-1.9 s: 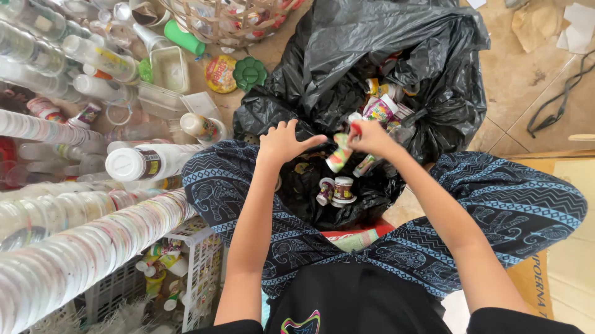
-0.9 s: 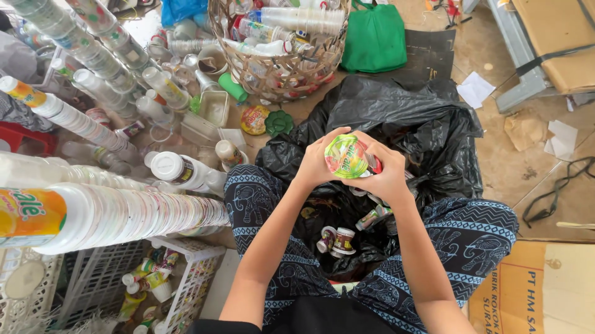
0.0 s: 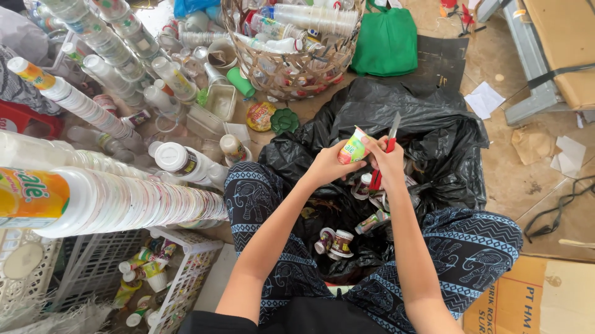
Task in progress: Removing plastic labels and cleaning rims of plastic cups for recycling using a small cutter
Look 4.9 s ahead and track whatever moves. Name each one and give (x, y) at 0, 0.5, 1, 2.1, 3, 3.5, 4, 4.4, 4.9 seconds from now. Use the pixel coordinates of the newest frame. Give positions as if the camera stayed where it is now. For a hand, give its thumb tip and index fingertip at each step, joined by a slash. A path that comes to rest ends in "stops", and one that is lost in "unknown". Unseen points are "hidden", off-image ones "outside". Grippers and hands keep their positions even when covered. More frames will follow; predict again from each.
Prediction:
green-labelled plastic cup: (353, 148) (355, 142) (353, 135) (315, 125) (316, 128) (319, 129) (335, 105) (330, 105) (323, 121)
red-handled cutter: (387, 152) (389, 150) (381, 153) (349, 164) (358, 159) (360, 157) (366, 158) (374, 191) (370, 196)
printed film cup lid: (360, 144) (363, 137) (359, 139) (324, 138) (328, 138) (329, 134) (359, 120) (359, 120) (352, 134)
left hand: (363, 167)/(355, 147) (352, 162)/(350, 135) (326, 147)/(335, 136) (316, 116)/(318, 111) (318, 118)/(316, 112) (319, 117)/(319, 118) (330, 100)/(343, 84) (322, 98)/(328, 80) (317, 114)/(314, 93)
right hand: (365, 138)/(384, 150) (357, 150)/(387, 154) (350, 154)/(376, 156) (337, 164)/(347, 163) (341, 157)/(355, 158) (342, 153)/(360, 158) (363, 149)/(369, 121) (365, 159)/(366, 126) (357, 168)/(352, 142)

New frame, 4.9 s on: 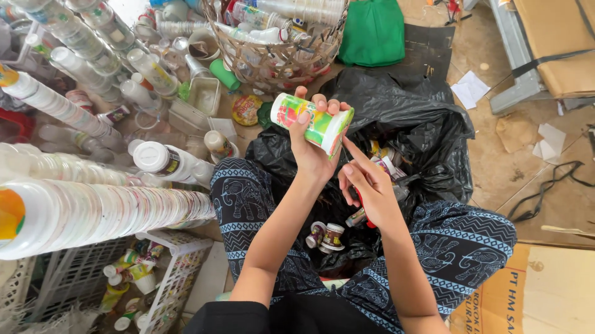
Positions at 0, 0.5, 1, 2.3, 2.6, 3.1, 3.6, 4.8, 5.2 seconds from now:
green-labelled plastic cup: (311, 122) (297, 131) (273, 119) (316, 132) (315, 138) (323, 137) (326, 137) (328, 132) (313, 132)
red-handled cutter: (362, 197) (366, 183) (370, 171) (347, 190) (363, 183) (370, 178) (381, 172) (363, 189) (359, 179)
printed film cup lid: (341, 134) (328, 135) (298, 127) (340, 158) (346, 158) (351, 153) (352, 149) (354, 155) (340, 152)
left hand: (304, 114)/(301, 92) (294, 115)/(283, 111) (256, 102)/(265, 97) (303, 123)/(320, 106) (309, 128)/(318, 116) (322, 124)/(322, 115) (323, 125)/(320, 117) (322, 126)/(335, 104) (302, 118)/(308, 108)
right hand: (347, 168)/(342, 141) (339, 165)/(333, 145) (364, 172)/(355, 156) (341, 187)/(339, 186) (345, 180)/(350, 176) (348, 172)/(359, 173) (357, 161)/(370, 163) (353, 173)/(349, 173) (337, 178)/(349, 177)

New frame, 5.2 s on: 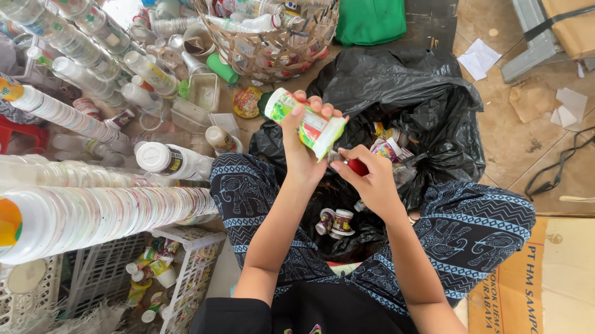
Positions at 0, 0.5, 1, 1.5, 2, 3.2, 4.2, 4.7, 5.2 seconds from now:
green-labelled plastic cup: (305, 122) (304, 122) (303, 126) (308, 125) (313, 128) (303, 132) (313, 131) stops
red-handled cutter: (357, 166) (363, 159) (362, 160) (361, 163) (372, 153) (365, 161) (375, 153) (374, 153) (389, 152)
printed film cup lid: (334, 140) (342, 135) (344, 137) (348, 140) (354, 144) hidden (372, 136) (332, 141) (339, 150)
left hand: (293, 108)/(299, 97) (298, 106)/(299, 100) (292, 111)/(294, 105) (297, 105)/(301, 104) (308, 110)/(314, 108) (290, 115)/(287, 110) (300, 115)/(299, 116) (294, 113)/(294, 117) (296, 110)/(297, 117)
right hand: (334, 166)/(346, 165) (338, 154)/(350, 150) (336, 156)/(350, 155) (337, 161)/(348, 160) (349, 143)/(360, 141) (342, 153)/(356, 156) (355, 140)/(369, 148) (342, 153)/(380, 113) (355, 146)/(393, 113)

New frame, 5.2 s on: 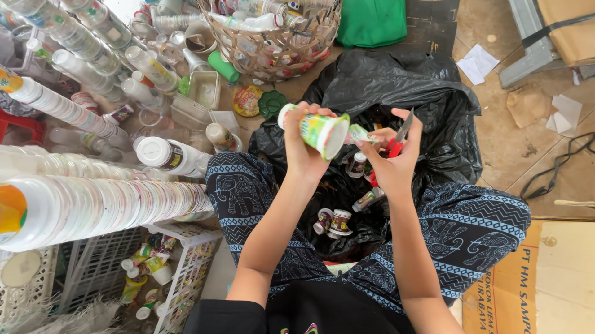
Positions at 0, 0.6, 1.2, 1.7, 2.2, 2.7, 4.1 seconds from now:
green-labelled plastic cup: (314, 128) (307, 127) (295, 109) (307, 107) (301, 109) (314, 124) (356, 124)
red-handled cutter: (393, 148) (399, 139) (325, 165) (323, 165) (370, 152) (379, 163) (395, 166)
printed film cup lid: (361, 135) (370, 129) (309, 170) (297, 207) (297, 207) hidden hidden
left hand: (301, 105)/(301, 112) (300, 103)/(302, 107) (275, 101)/(285, 86) (317, 107)/(293, 85) (312, 109)/(278, 88) (339, 122)/(289, 96) (390, 135)/(358, 90)
right hand: (359, 142)/(398, 110) (370, 134)/(388, 117) (310, 176)/(317, 161) (310, 172)/(317, 160) (375, 126)/(353, 132) (368, 160)/(366, 168) (413, 156)/(386, 159)

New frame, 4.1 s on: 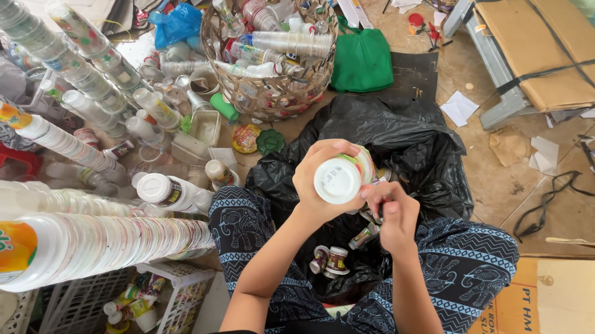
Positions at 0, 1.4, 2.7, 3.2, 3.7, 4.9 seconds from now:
green-labelled plastic cup: (343, 175) (335, 187) (334, 187) (346, 187) (343, 198) (336, 183)
red-handled cutter: (380, 211) (375, 201) (379, 200) (384, 195) hidden (374, 196)
left hand: (374, 186)/(344, 146) (360, 189)/(318, 164) (348, 189)/(320, 160) (369, 197)/(348, 158) (356, 222)/(344, 172) (360, 207)/(313, 146)
right hand: (396, 203)/(372, 202) (371, 207)/(370, 203) (378, 205)/(381, 213) (384, 196)/(381, 215) (385, 199)/(358, 186) (371, 197)/(373, 208)

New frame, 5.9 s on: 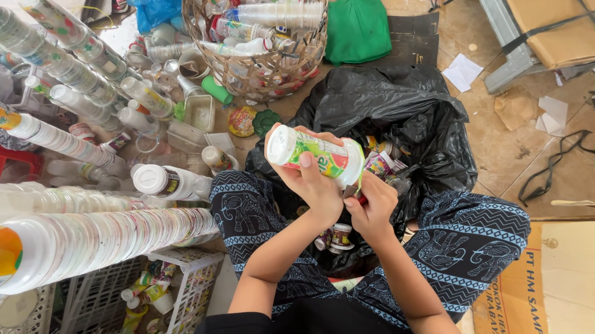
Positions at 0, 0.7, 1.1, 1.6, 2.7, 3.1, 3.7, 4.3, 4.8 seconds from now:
green-labelled plastic cup: (315, 156) (324, 157) (313, 153) (320, 159) (341, 167) (345, 167) (335, 173) (339, 185) (335, 185)
red-handled cutter: (358, 196) (364, 195) (368, 190) (368, 188) hidden hidden hidden hidden hidden
left hand: (307, 156)/(276, 126) (314, 157)/(284, 125) (299, 153)/(277, 117) (336, 154)/(287, 122) (357, 163)/(323, 134) (367, 180)/(342, 121) (356, 194)/(323, 114) (354, 210)/(333, 118) (346, 205)/(333, 122)
right hand: (345, 200)/(351, 195) (352, 194)/(355, 177) (348, 188)/(352, 184) (364, 193)/(365, 197) (390, 179)/(372, 189) (389, 183)/(378, 201) (383, 188)/(377, 206) (381, 186)/(368, 205) (379, 187)/(362, 197)

